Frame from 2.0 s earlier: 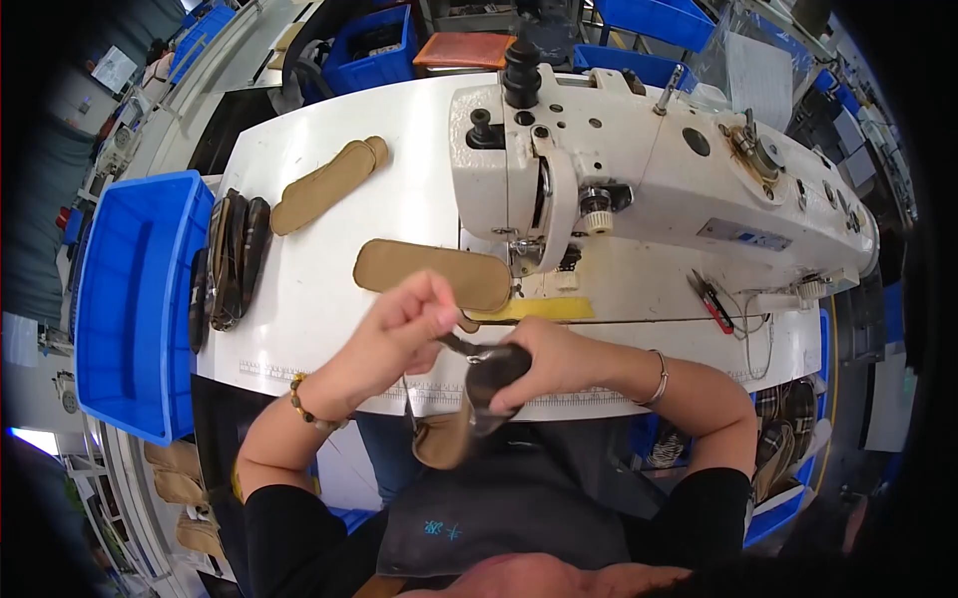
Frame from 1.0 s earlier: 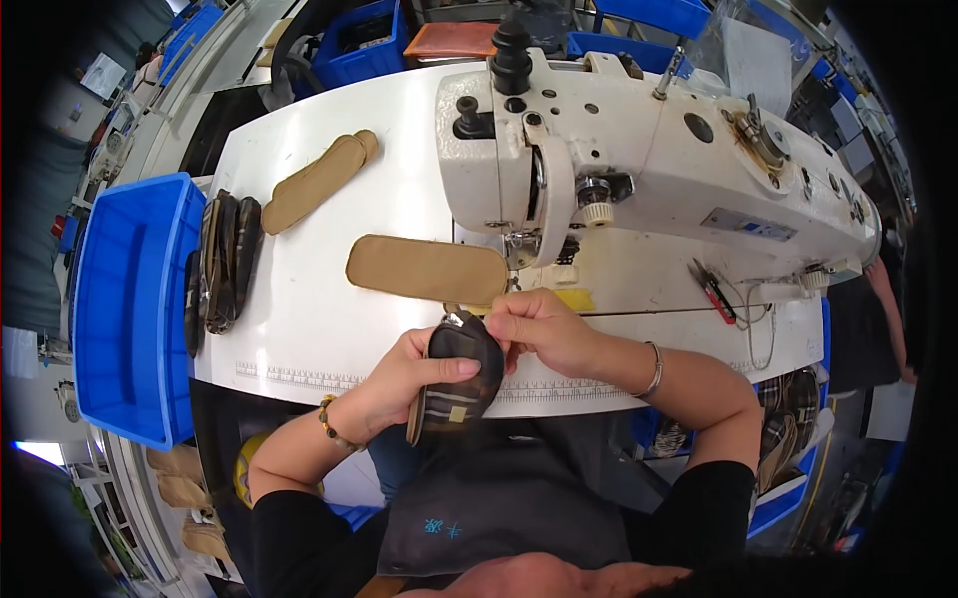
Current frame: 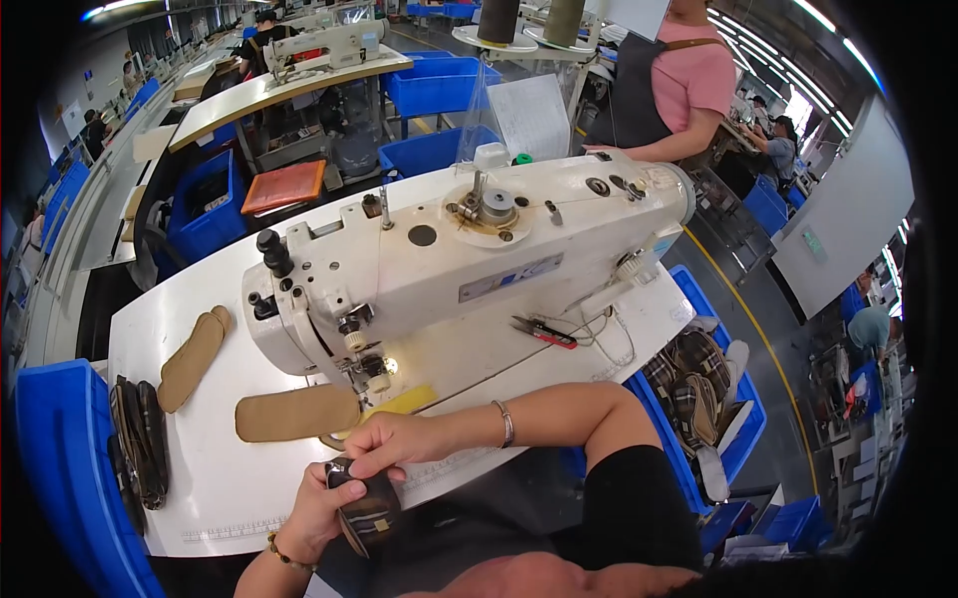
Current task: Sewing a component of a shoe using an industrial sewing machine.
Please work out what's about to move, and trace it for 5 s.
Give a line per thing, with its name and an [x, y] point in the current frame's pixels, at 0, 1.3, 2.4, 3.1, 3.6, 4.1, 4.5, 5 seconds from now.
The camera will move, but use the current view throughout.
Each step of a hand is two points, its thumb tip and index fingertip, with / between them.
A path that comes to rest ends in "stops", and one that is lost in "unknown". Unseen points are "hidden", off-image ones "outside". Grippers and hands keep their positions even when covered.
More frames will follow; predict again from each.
dark plaid fabric shoe upper: [367, 505] [404, 494] [295, 449] [305, 440] stops
left hand: [362, 486]/[372, 467] [336, 471]/[352, 479] [334, 426]/[330, 417] [346, 403]/[339, 395] [353, 397]/[347, 384] [342, 397]/[338, 384] [344, 389]/[338, 372] [342, 385]/[339, 369]
right hand: [351, 471]/[378, 471] [353, 459]/[371, 473] [383, 431]/[366, 415] [387, 437]/[371, 420] [378, 423]/[364, 412] [389, 431]/[369, 415] [393, 428]/[372, 413] [397, 426]/[371, 410]

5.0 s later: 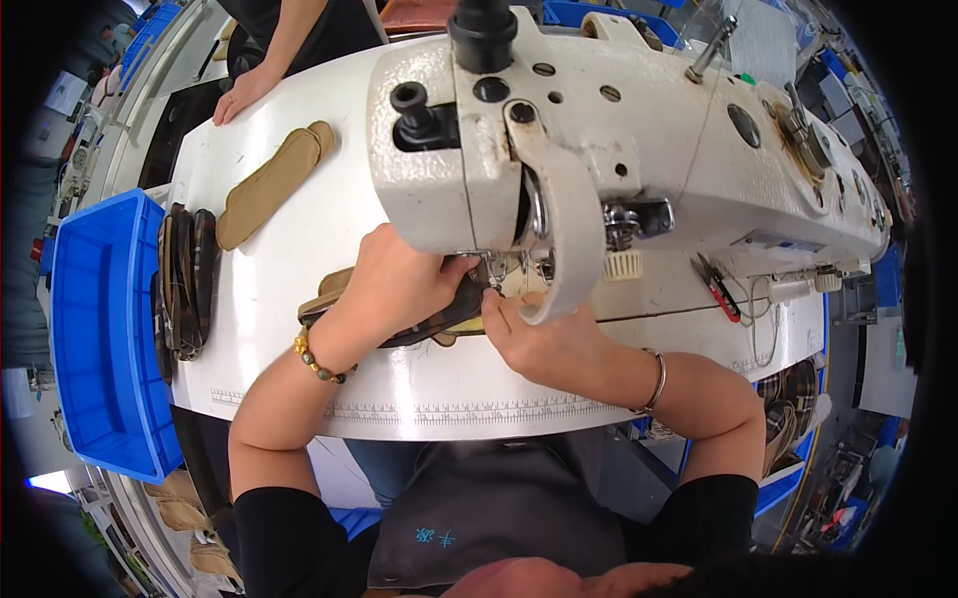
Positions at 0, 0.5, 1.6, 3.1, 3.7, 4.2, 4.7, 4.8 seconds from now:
dark plaid fabric shoe upper: [398, 314] [399, 314] [399, 284] [385, 270] stops
tan oval fabric sole piece: [389, 286] [391, 286] [389, 262] [345, 269] [348, 271] [386, 268] stops
left hand: [464, 257]/[467, 236] [463, 257]/[463, 235] [471, 222]/[478, 183] [481, 256]/[466, 255] [478, 255]/[465, 253] [464, 265]/[470, 245] [463, 262]/[465, 247] [462, 265]/[463, 251]
right hand: [512, 326]/[489, 298] [514, 331]/[489, 291] [532, 288]/[511, 267] [511, 271]/[503, 259] [499, 264]/[498, 265] [528, 283]/[523, 266] [497, 288]/[498, 274] [502, 301]/[500, 287]

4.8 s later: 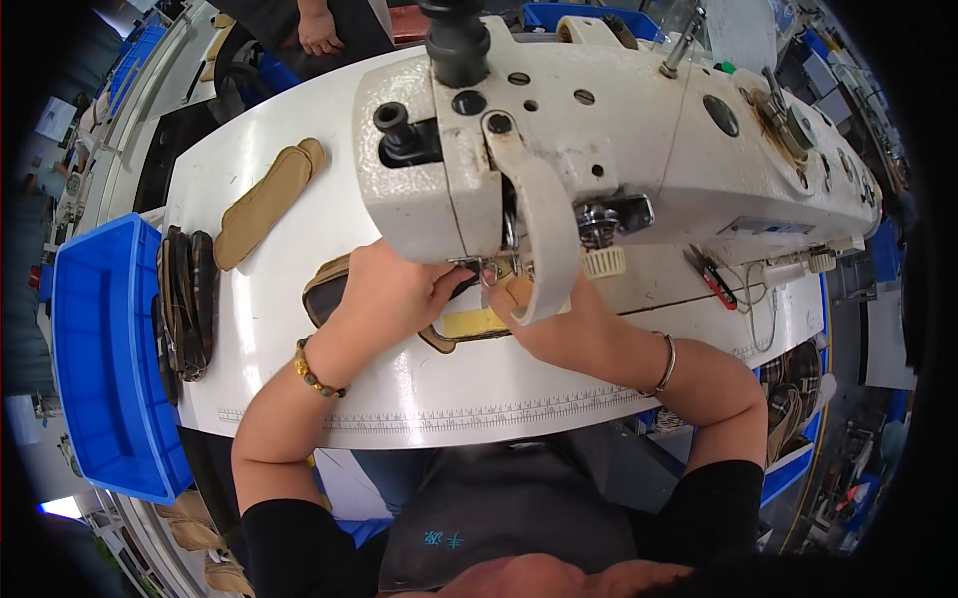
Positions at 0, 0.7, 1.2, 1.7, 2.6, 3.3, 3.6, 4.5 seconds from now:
dark plaid fabric shoe upper: [386, 287] [387, 289] [389, 290] [409, 317] [418, 339] [434, 347] [418, 344] [431, 346]
tan oval fabric sole piece: [386, 275] [385, 277] [388, 281] hidden hidden hidden hidden [455, 355]
left hand: [458, 272]/[459, 258] [460, 272]/[466, 250] [462, 262]/[464, 237] [465, 259]/[468, 233] [465, 260]/[468, 232] [454, 257]/[458, 232] [449, 253]/[454, 226] [449, 272]/[446, 247]
right hand: [500, 305]/[498, 292] [507, 298]/[497, 280] [511, 290]/[496, 274] [495, 295]/[494, 285] [503, 301]/[485, 272] [493, 305]/[494, 299] [478, 356]/[464, 334] [492, 347]/[485, 323]

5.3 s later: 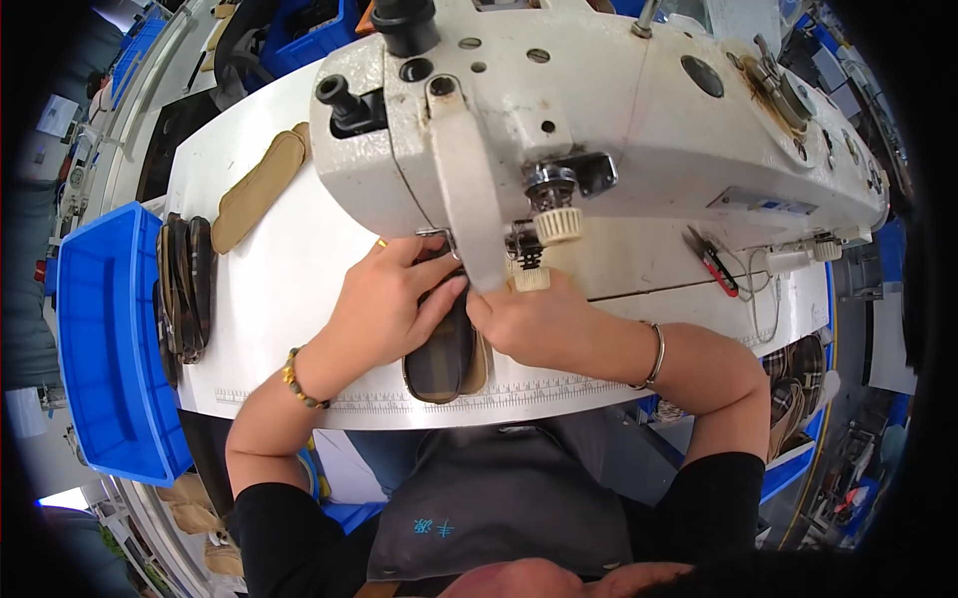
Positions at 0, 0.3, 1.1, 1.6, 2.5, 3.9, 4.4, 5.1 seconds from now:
dark plaid fabric shoe upper: [442, 332] [433, 304] [442, 293] [441, 292] [443, 263] [444, 264] [445, 271] [446, 290]
tan oval fabric sole piece: [467, 336] [450, 326] [456, 315] [453, 304] [445, 286] [441, 283] [442, 291] [452, 301]
left hand: [450, 291]/[452, 258] [438, 366]/[448, 297] [454, 333]/[469, 281] [423, 364]/[460, 296] [432, 300]/[447, 273] [450, 325]/[467, 307] [465, 330]/[467, 300] [444, 336]/[461, 307]
right hand: [490, 316]/[495, 309] [484, 337]/[478, 307] [495, 349]/[494, 328] [494, 333]/[490, 308] [496, 310]/[511, 312] [506, 313]/[518, 314] [502, 330]/[513, 331] [490, 359]/[502, 357]

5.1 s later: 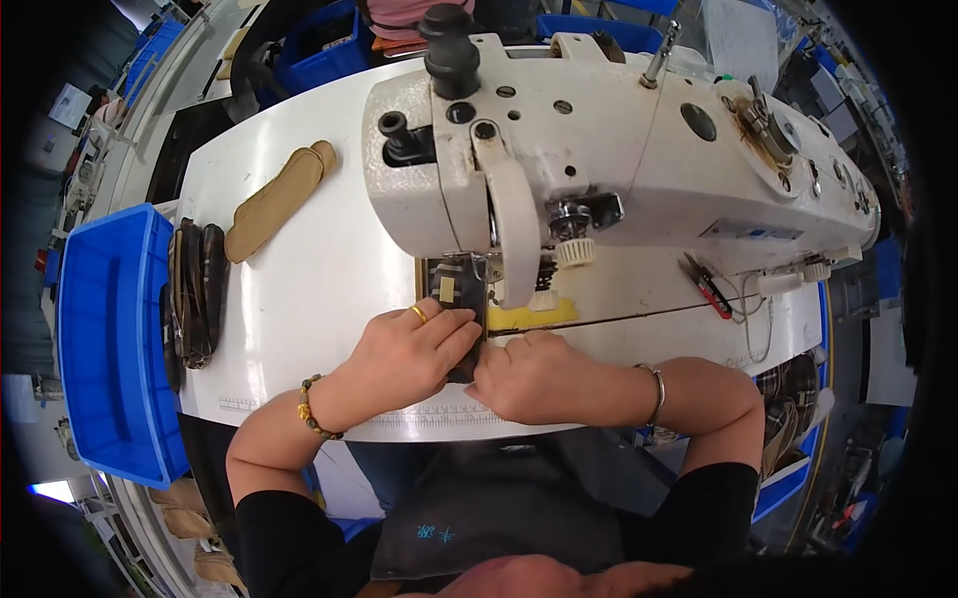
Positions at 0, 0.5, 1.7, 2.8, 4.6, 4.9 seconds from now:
dark plaid fabric shoe upper: [455, 309] [457, 307] [458, 277] [466, 280] [458, 269] [458, 266]
left hand: [452, 353]/[469, 326] [452, 357]/[475, 332] [442, 314]/[466, 285] [464, 322]/[470, 295] [465, 270]/[469, 257] [444, 264]/[426, 253]
right hand: [495, 377]/[507, 375] [500, 389]/[508, 382] [507, 321]/[500, 302] [506, 329]/[508, 325] [491, 277]/[488, 271] [498, 277]/[486, 273]

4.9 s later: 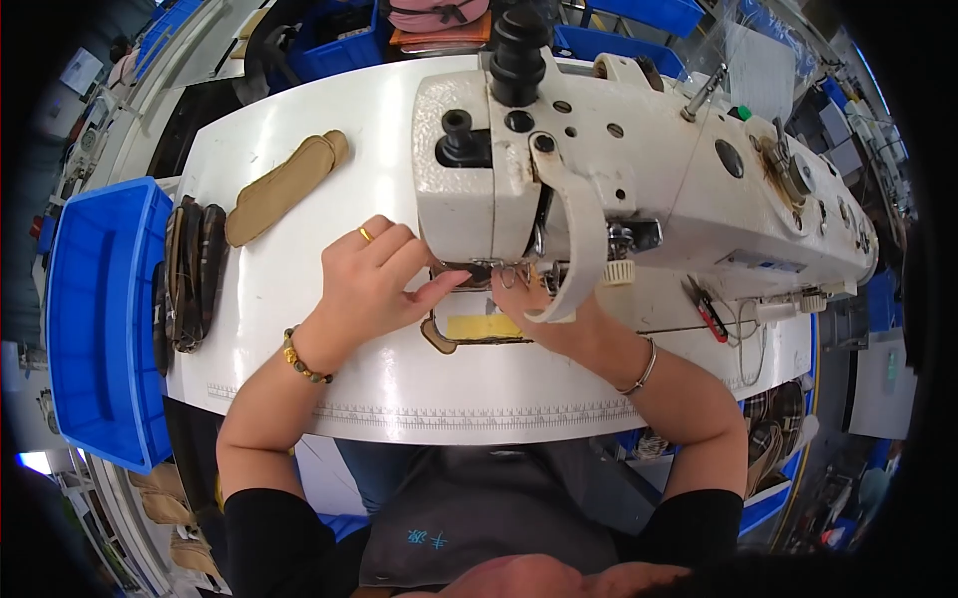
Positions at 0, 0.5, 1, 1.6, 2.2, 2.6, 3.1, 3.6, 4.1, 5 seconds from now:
dark plaid fabric shoe upper: [464, 271] [475, 271] [476, 273] [471, 280] [466, 281] [468, 283] [467, 281] [466, 280] [466, 277] [403, 247]
left hand: [452, 268]/[434, 256] [470, 288]/[455, 280] [462, 280]/[466, 268] [463, 291]/[470, 274] [460, 279]/[474, 259] [458, 289]/[473, 265] [463, 288]/[481, 260] [470, 281]/[483, 253] [469, 272]/[482, 242] [467, 267]/[476, 236]
right hand: [502, 285]/[491, 280] [501, 291]/[494, 288] [503, 295]/[492, 290] [518, 333]/[502, 308] [509, 328]/[492, 300] [505, 327]/[489, 300] [505, 317]/[498, 306] [503, 307]/[501, 300] [500, 299]/[501, 295] [515, 332]/[484, 300]

